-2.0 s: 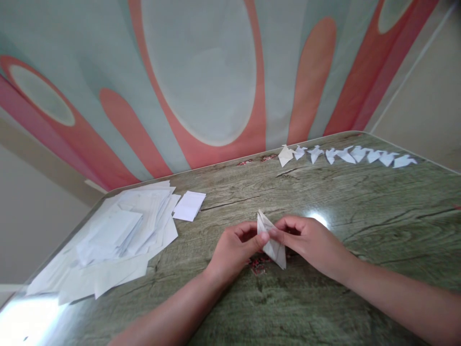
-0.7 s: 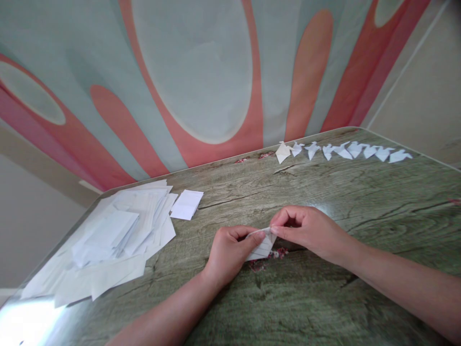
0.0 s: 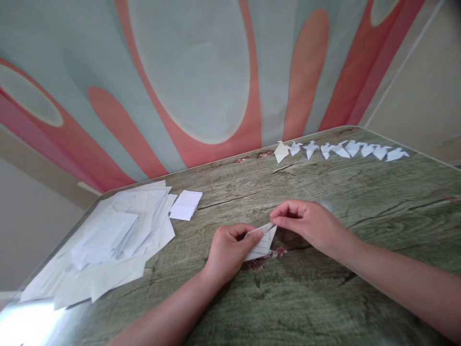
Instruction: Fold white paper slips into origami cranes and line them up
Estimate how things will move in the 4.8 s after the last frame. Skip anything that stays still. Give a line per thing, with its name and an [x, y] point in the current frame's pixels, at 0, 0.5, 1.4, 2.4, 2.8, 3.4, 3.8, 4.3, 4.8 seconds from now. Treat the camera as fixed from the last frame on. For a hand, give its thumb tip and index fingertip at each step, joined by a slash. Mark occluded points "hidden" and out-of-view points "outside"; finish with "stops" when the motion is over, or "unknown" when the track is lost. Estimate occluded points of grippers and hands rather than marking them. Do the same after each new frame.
white folded paper origami crane: [261, 241] [253, 228] [271, 235] [270, 236] [270, 236] [267, 234] [266, 230] [265, 233] [255, 213]
left hand: [264, 232]/[263, 240] [257, 224]/[246, 227] [259, 234]/[258, 233] [258, 236]/[262, 232] [258, 233]/[261, 239] [262, 238]/[262, 240] [258, 233]/[258, 231] [257, 233]/[258, 239] [248, 217]/[248, 226]
right hand: [274, 217]/[272, 218] [263, 239]/[261, 236] [272, 227]/[267, 231] [274, 226]/[267, 229] [274, 227]/[268, 229] [270, 233]/[272, 238] [271, 231]/[273, 237] [271, 232]/[277, 239] [275, 207]/[274, 213]

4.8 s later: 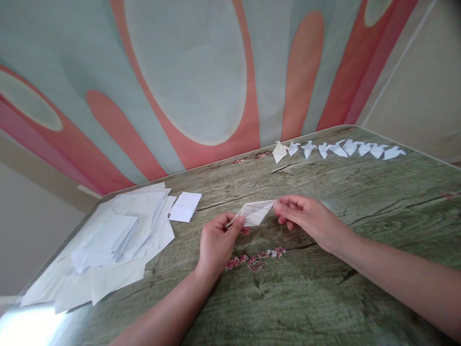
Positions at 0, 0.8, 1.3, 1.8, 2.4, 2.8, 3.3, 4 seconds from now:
white folded paper origami crane: [254, 213] [260, 229] [253, 244] [257, 249] [259, 240] [258, 240] [261, 241] [262, 241]
left hand: [246, 218]/[246, 227] [260, 228]/[257, 233] [247, 234]/[260, 236] [254, 257]/[255, 247] [254, 246]/[254, 240] [250, 238]/[254, 240] [254, 241]/[253, 240] [253, 232]/[250, 236]
right hand: [273, 208]/[273, 213] [269, 228]/[269, 222] [276, 225]/[263, 221] [272, 237]/[256, 233] [270, 243]/[261, 235] [269, 235]/[266, 239] [268, 234]/[271, 236] [266, 230]/[275, 234]

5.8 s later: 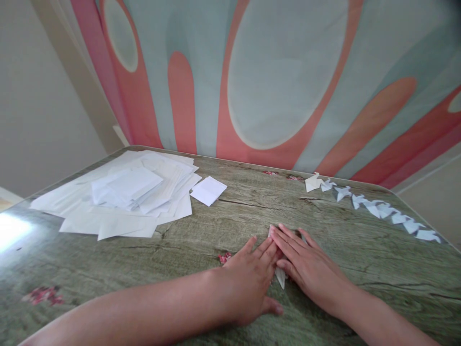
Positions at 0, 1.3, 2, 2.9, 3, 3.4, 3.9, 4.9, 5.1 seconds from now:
white folded paper origami crane: [277, 258] [277, 261] [304, 243] [301, 275] [292, 270] [292, 262] [290, 258] stops
left hand: [288, 311]/[281, 258] [281, 248]/[295, 247] [306, 240]/[294, 236] [294, 276]/[293, 276] [286, 278]/[283, 280] [284, 272]/[284, 277] [283, 264]/[279, 267] [285, 274]/[297, 271] [287, 268]/[298, 269]
right hand: [278, 262]/[269, 234] [299, 277]/[285, 256] [322, 262]/[311, 244] [314, 271]/[307, 280] [305, 274]/[302, 285] [303, 274]/[301, 277] [302, 266]/[300, 271] [306, 266]/[301, 270] [305, 281]/[294, 275]

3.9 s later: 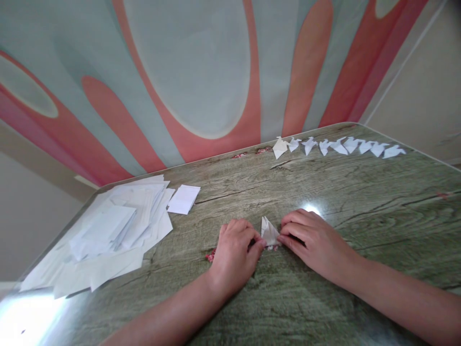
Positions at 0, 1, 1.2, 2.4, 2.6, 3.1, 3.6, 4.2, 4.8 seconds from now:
white folded paper origami crane: [269, 234] [268, 232] [267, 232] [266, 236] [266, 236] [268, 233] [273, 249] [273, 249] [266, 250]
left hand: [263, 242]/[261, 246] [266, 250]/[277, 243] [264, 244]/[275, 241] [261, 246]/[273, 227] [261, 247]/[273, 226] [258, 235]/[258, 223] [273, 258]/[268, 242] [265, 245]/[266, 248] [268, 243]/[267, 245]
right hand: [280, 236]/[282, 240] [282, 235]/[280, 240] [283, 249]/[273, 248] [292, 251]/[272, 243] [286, 254]/[269, 250] [289, 227]/[280, 227] [281, 248]/[274, 240] [277, 245]/[284, 247] [276, 243]/[278, 246]

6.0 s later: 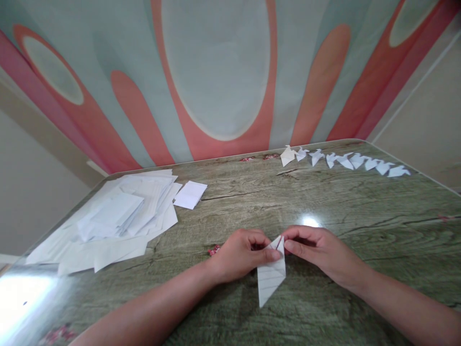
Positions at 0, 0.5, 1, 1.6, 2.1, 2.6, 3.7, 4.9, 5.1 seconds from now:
white folded paper origami crane: [271, 271] [270, 273] [271, 276] [269, 273] [268, 270] [267, 268] [265, 269] [269, 249] [271, 247]
left hand: [283, 256]/[274, 265] [287, 260]/[274, 265] [288, 265]/[277, 268] [282, 258]/[277, 261] [278, 251]/[274, 256] [278, 248]/[274, 255] [276, 246]/[274, 255] [269, 238]/[263, 229] [281, 264]/[276, 238]
right hand: [283, 245]/[277, 245] [284, 250]/[278, 252] [285, 259]/[279, 254] [287, 256]/[282, 259] [288, 260]/[280, 254] [288, 252]/[285, 257] [279, 251]/[277, 254] [281, 246]/[288, 257] [281, 247]/[285, 263]

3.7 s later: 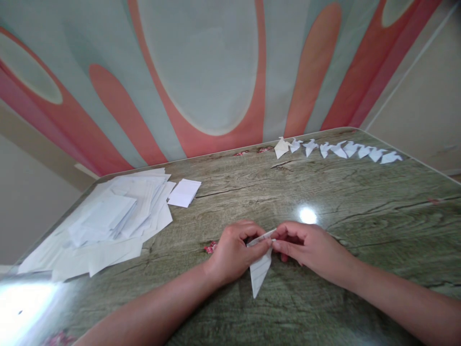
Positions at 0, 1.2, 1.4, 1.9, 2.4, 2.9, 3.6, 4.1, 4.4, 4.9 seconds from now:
white folded paper origami crane: [260, 262] [264, 243] [265, 241] [267, 252] [263, 258] [261, 256] [258, 257] [257, 258] [256, 256] [260, 260]
left hand: [270, 240]/[269, 248] [263, 232]/[257, 224] [276, 256]/[271, 231] [275, 246]/[272, 251] [279, 249]/[274, 248] [273, 242]/[272, 245] [273, 239]/[273, 242] [273, 238]/[274, 241] [270, 233]/[271, 237] [271, 235]/[271, 242]
right hand: [273, 245]/[272, 247] [276, 239]/[283, 250] [275, 240]/[280, 255] [274, 241]/[272, 242] [276, 238]/[269, 238] [276, 237]/[271, 238] [280, 238]/[276, 245] [279, 238]/[275, 244] [277, 238]/[278, 236] [280, 238]/[277, 240]

